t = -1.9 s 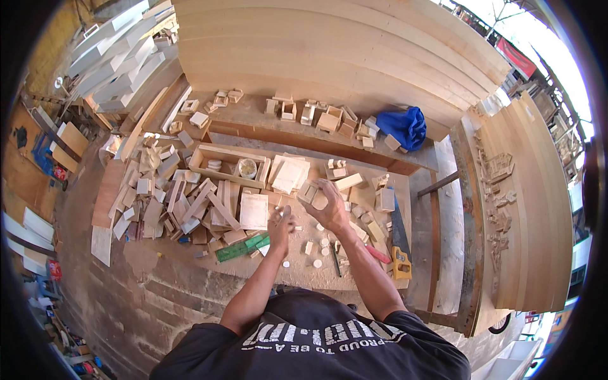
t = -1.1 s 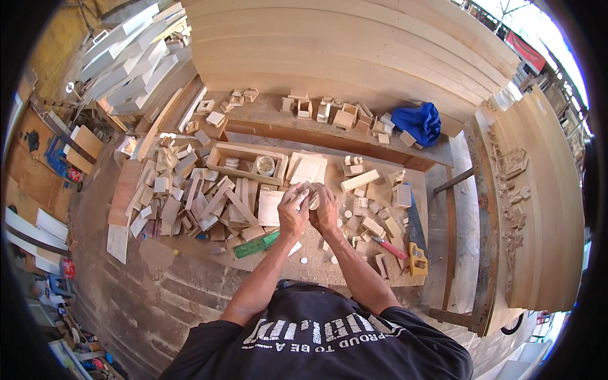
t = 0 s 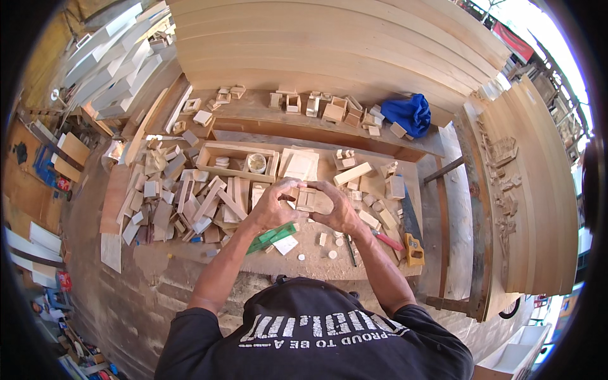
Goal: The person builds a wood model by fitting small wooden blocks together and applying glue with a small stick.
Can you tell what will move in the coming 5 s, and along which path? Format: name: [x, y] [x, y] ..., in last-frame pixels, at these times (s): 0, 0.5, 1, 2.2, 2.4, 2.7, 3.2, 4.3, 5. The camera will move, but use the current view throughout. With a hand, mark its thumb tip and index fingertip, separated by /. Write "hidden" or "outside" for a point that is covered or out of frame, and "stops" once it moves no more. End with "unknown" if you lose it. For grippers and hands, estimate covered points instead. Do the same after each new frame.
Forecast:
left hand: [305, 217]/[305, 187] [311, 213]/[310, 184] [315, 213]/[314, 185] [313, 216]/[312, 186] [314, 217]/[312, 186] [314, 217]/[311, 186] [310, 211]/[303, 180] [311, 221]/[309, 171] [325, 212]/[306, 174]
right hand: [311, 215]/[311, 186] [321, 205]/[315, 189] [311, 203]/[310, 189] [321, 210]/[319, 191] [319, 210]/[317, 193] [322, 210]/[321, 188] [309, 220]/[315, 188] [329, 214]/[325, 190] [325, 217]/[325, 191]

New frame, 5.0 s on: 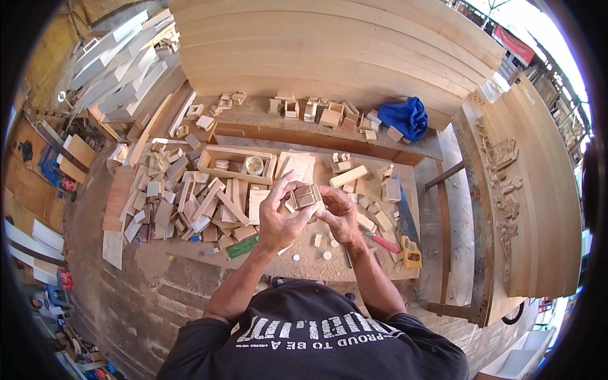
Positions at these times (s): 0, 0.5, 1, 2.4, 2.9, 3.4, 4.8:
left hand: [313, 208]/[295, 172] [314, 209]/[301, 173] [316, 207]/[307, 176] [279, 206]/[264, 187] [253, 263]/[241, 247] [254, 247]/[247, 235] [292, 272]/[292, 258]
right hand: [315, 213]/[316, 189] [317, 212]/[319, 188] [313, 218]/[319, 181] [313, 204]/[327, 179] [316, 210]/[314, 190] [326, 214]/[333, 188] [327, 269]/[323, 256]

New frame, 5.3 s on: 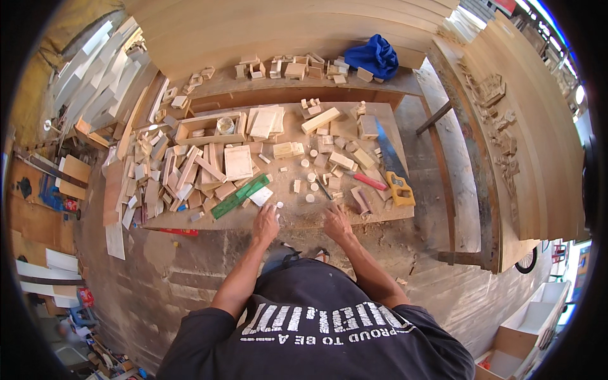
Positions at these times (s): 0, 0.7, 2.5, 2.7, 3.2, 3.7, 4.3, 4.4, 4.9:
small wooden block model: [288, 150] [288, 150] [290, 155] [289, 156] [292, 155] [289, 153] [293, 155] [290, 154] [227, 157]
left hand: [279, 215]/[276, 207] [274, 152]/[273, 163] [269, 146]/[274, 158] [266, 149]/[270, 158] [268, 147]/[273, 157] [274, 159]/[268, 154] [293, 162]/[294, 150] [293, 161]/[291, 151] [228, 150]/[217, 140]
right hand: [326, 220]/[323, 208] [315, 151]/[313, 153] [311, 154]/[308, 154] [311, 156]/[308, 155] [312, 155]/[311, 150] [341, 174]/[337, 171] [358, 211]/[356, 206] [359, 199]/[355, 196] [241, 122]/[238, 119]

